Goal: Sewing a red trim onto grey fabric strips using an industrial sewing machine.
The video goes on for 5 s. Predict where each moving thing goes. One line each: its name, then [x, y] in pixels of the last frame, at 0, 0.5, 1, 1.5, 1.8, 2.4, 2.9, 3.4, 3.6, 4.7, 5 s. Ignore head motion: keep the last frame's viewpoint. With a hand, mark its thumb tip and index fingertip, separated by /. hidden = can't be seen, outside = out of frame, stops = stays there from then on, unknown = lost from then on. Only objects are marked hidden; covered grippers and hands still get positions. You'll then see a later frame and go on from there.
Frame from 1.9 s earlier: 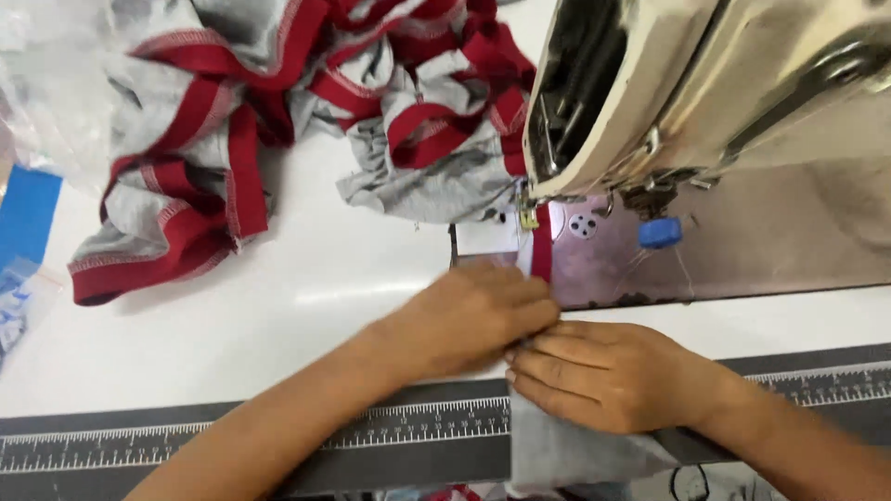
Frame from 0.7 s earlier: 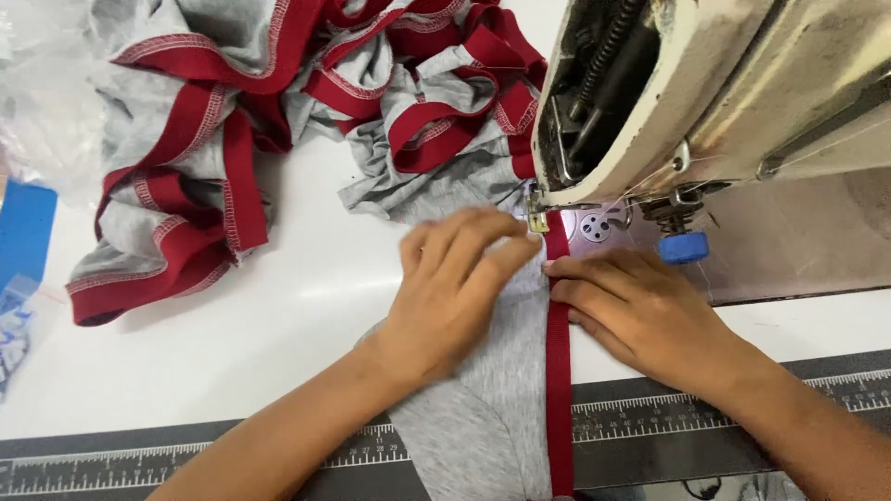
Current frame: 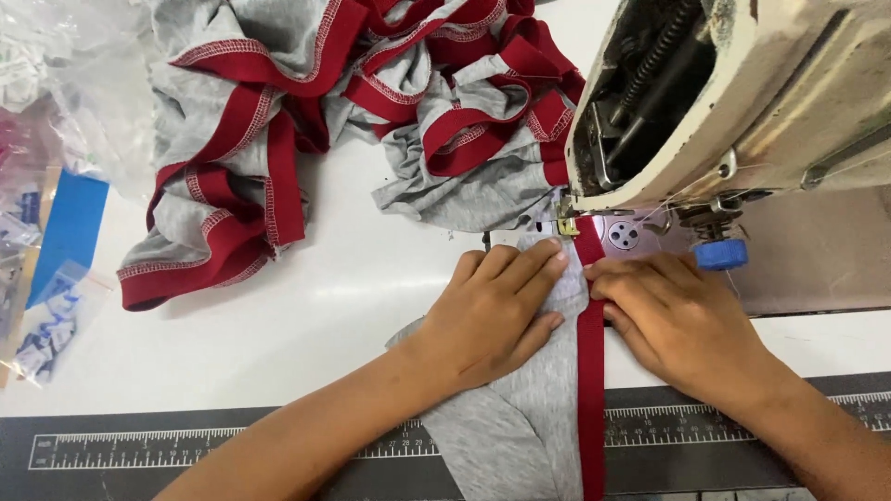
grey fabric piece with red trim: [522, 383] [525, 375] [521, 358] [513, 385] [546, 406] [553, 376] [535, 334] [549, 325] [511, 332] [532, 315] [532, 291]
left hand: [560, 319]/[563, 259] [557, 306]/[556, 252] [536, 278]/[540, 216] [559, 309]/[588, 275] [591, 373]/[601, 288] [579, 365]/[594, 285] [531, 289]/[549, 232] [509, 303]/[516, 301] [404, 329]/[402, 344] [559, 328]/[566, 257] [537, 283]/[547, 219]
right hand: [604, 304]/[600, 292] [601, 301]/[595, 292] [593, 284]/[583, 274] [575, 328]/[583, 292] [632, 380]/[615, 365] [661, 359]/[609, 355] [606, 316]/[573, 303] [611, 302]/[576, 292] [597, 329]/[578, 308] [653, 352]/[613, 351] [641, 332]/[595, 321]

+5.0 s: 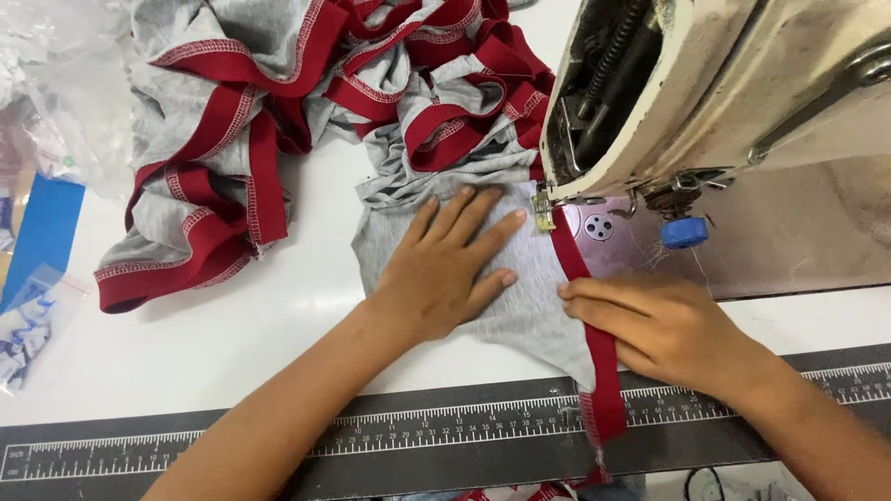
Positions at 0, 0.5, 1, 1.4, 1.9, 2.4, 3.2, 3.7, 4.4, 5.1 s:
grey fabric piece with red trim: [508, 278] [492, 249] [472, 188] [460, 167] [455, 165] [422, 160] stops
grey fabric piece with red trim: hidden [584, 442] [584, 442] [570, 411] [556, 415] [566, 407] [544, 383] [551, 385] [546, 364] [543, 355]
pile of grey and red fabric pieces: [306, 120] [310, 114] [310, 101] [308, 100] [310, 97] [317, 95] stops
left hand: [514, 272]/[522, 212] [490, 221]/[482, 183] [470, 149]/[435, 150] [462, 129]/[426, 122] [451, 119]/[432, 112] [584, 374]/[529, 329] [486, 303]/[519, 287] [569, 344]/[581, 314] [552, 307]/[533, 234] [547, 307]/[532, 236]
right hand: [611, 314]/[569, 306] [574, 324]/[560, 297] [571, 312]/[559, 290] [578, 303]/[562, 284] [564, 321]/[540, 305] [574, 356]/[552, 322] [581, 309]/[572, 294] [591, 286]/[576, 271] [594, 276]/[581, 265] [593, 278]/[581, 266]

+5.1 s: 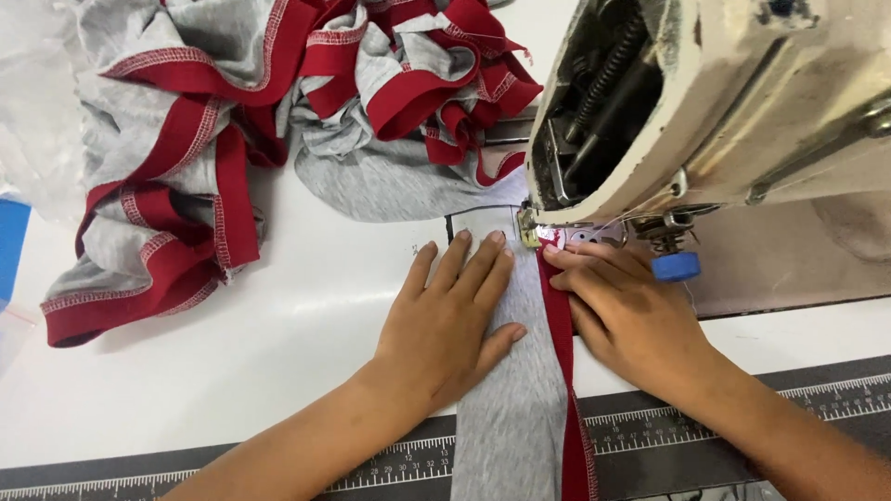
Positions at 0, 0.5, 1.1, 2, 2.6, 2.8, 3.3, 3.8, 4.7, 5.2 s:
grey fabric piece with red trim: [518, 383] [517, 377] [508, 372] [503, 423] [548, 398] [539, 393] [516, 380] [501, 337] [465, 222] [440, 158]
grey fabric piece with red trim: hidden hidden hidden hidden hidden hidden hidden hidden [598, 461] [595, 420]
pile of grey and red fabric pieces: [278, 109] [278, 109] [278, 109] [278, 109] [278, 109] [278, 109] [278, 109] [278, 109] [249, 93] [215, 76]
left hand: [523, 328]/[506, 255] [518, 317]/[505, 241] [502, 296]/[497, 227] [541, 350]/[541, 337] [557, 388]/[549, 303] [548, 383]/[542, 299] [511, 333]/[519, 263] [487, 288]/[502, 210] [422, 140]/[417, 132] [382, 75]/[360, 67]
right hand: [569, 298]/[556, 285] [568, 290]/[554, 278] [563, 271]/[545, 244] [576, 382]/[559, 346] [616, 369]/[572, 356] [599, 362]/[560, 346] [592, 329]/[541, 312] [587, 332]/[542, 308] [579, 337]/[538, 306] [556, 344]/[539, 301]

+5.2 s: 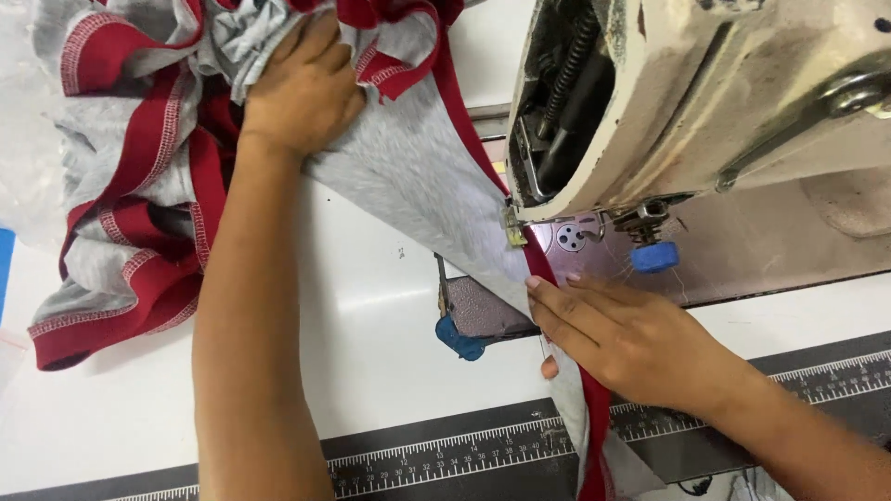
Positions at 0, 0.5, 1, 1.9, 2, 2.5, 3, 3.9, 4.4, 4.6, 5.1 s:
grey fabric piece with red trim: [425, 167] [414, 144] [395, 136] [351, 155] stops
grey fabric piece with red trim: [592, 424] [597, 422] [596, 418] [615, 437] [611, 434] [630, 441] [624, 413] [528, 386] [526, 398] [532, 394] [508, 372]
pile of grey and red fabric pieces: [195, 97] [192, 75] [184, 93] [174, 120] stops
left hand: [364, 86]/[341, 78] [340, 54]/[317, 54] [320, 43]/[306, 22] [375, 282]/[359, 280] [507, 346]/[465, 350] [546, 312]/[538, 333] [513, 346]/[507, 275] [465, 455]/[427, 446] [506, 326]/[523, 269] [509, 327]/[512, 260] [471, 295]/[480, 232]
right hand: [550, 349]/[530, 307] [570, 317]/[528, 304] [545, 327]/[522, 304] [564, 328]/[541, 290] [566, 337]/[555, 294] [581, 334]/[586, 332] [607, 329]/[596, 320] [575, 350]/[574, 331] [583, 321]/[559, 320] [594, 323]/[572, 324] [573, 323]/[544, 311]

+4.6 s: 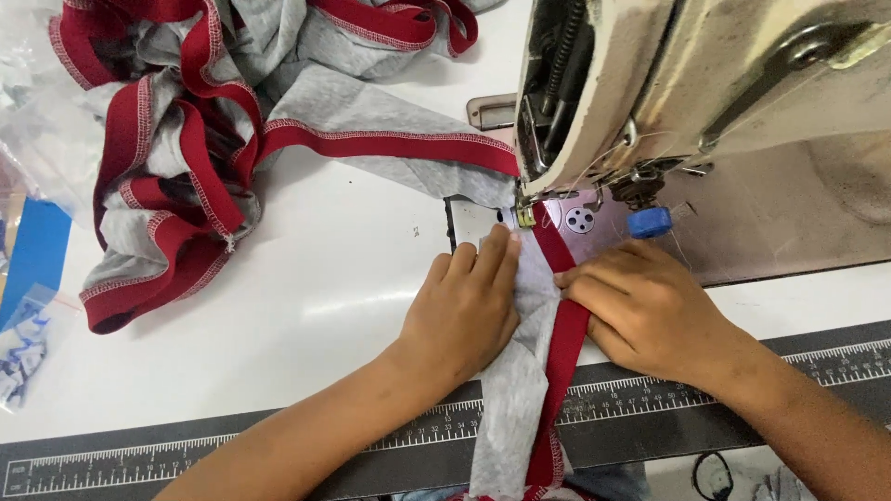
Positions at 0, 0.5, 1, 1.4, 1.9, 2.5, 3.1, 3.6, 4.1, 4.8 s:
grey fabric piece with red trim: [529, 359] [508, 340] [508, 337] [505, 326] [521, 356] [530, 348] [503, 312] [490, 276] [478, 246] [465, 212]
left hand: [511, 300]/[514, 236] [477, 272]/[485, 211] [463, 259]/[479, 208] [449, 214]/[460, 177] [547, 308]/[531, 250] [545, 335]/[517, 255] [518, 259]/[490, 181] [490, 211]/[473, 135] [464, 167]/[474, 89] [505, 236]/[476, 160]
right hand: [589, 294]/[569, 295] [571, 296]/[544, 284] [568, 289]/[545, 284] [570, 270]/[541, 266] [555, 353]/[557, 351] [626, 347]/[558, 331] [584, 283]/[532, 264] [581, 272]/[534, 258] [577, 279]/[533, 262] [591, 298]/[540, 280]

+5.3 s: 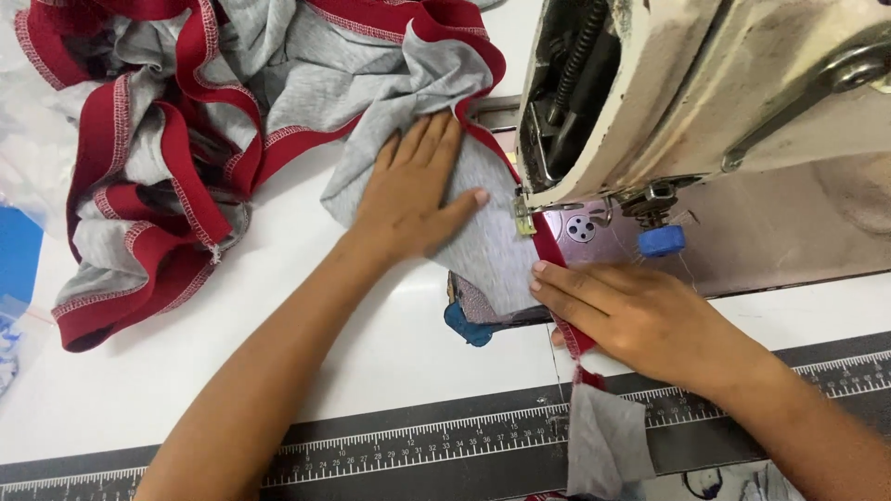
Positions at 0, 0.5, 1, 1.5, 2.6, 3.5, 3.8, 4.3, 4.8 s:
grey fabric piece with red trim: [445, 195] [449, 149] [428, 228] [462, 223] [461, 213] [434, 148] [441, 150] [443, 139] [442, 131]
grey fabric piece with red trim: [606, 438] [595, 413] [693, 407] [774, 416] [735, 431] [616, 407] [612, 404] [603, 392] [592, 387]
left hand: [488, 187]/[458, 115] [470, 120]/[445, 54] [629, 106]/[628, 96] [730, 145]/[733, 136] [798, 165]/[804, 159] [426, 92]/[431, 104] [436, 80]/[424, 107] [445, 84]/[435, 108] [448, 85]/[438, 107]
right hand: [589, 305]/[541, 288] [568, 300]/[540, 278] [542, 272]/[541, 286] [591, 264]/[581, 286] [568, 283]/[571, 297] [560, 299]/[534, 282] [556, 301]/[536, 278] [568, 303]/[534, 281] [582, 285]/[536, 272]

